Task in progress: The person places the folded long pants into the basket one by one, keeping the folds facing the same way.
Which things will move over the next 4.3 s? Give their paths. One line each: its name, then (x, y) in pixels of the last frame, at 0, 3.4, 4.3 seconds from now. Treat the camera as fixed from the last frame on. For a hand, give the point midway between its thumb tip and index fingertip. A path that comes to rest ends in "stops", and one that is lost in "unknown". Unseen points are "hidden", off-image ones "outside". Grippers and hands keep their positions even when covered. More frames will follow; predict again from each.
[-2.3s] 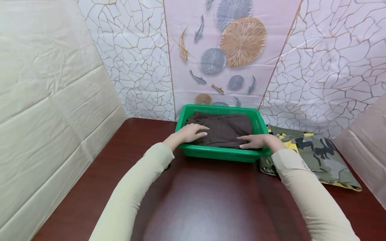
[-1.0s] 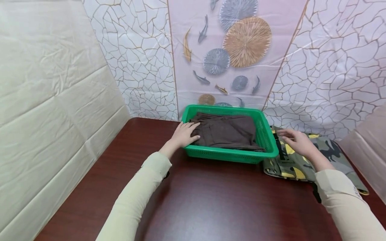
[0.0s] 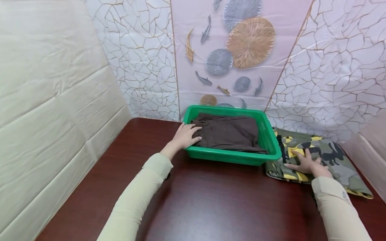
folded green and yellow camouflage pants: (317, 159) (312, 204) (294, 207)
right hand: (292, 156) (313, 186) (295, 191)

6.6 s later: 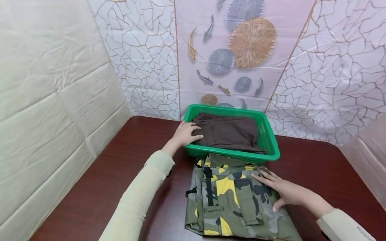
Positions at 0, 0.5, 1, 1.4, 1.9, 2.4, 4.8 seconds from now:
folded green and yellow camouflage pants: (238, 199) (225, 196) stops
right hand: (264, 191) (253, 189) (251, 185) (268, 175) (280, 183) (285, 192) unknown

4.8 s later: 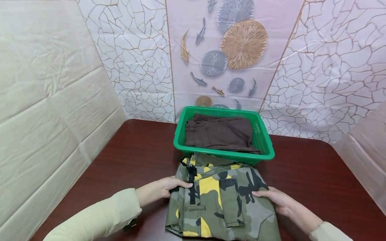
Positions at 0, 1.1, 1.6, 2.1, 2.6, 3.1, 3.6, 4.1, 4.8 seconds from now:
folded green and yellow camouflage pants: (221, 197) (228, 195) (232, 184) (229, 155) (228, 130) (227, 125) (226, 127) (225, 130) (221, 129)
left hand: (195, 185) (195, 175) (196, 164) (194, 137) (197, 114) (201, 112) (199, 117) (196, 117) (215, 134)

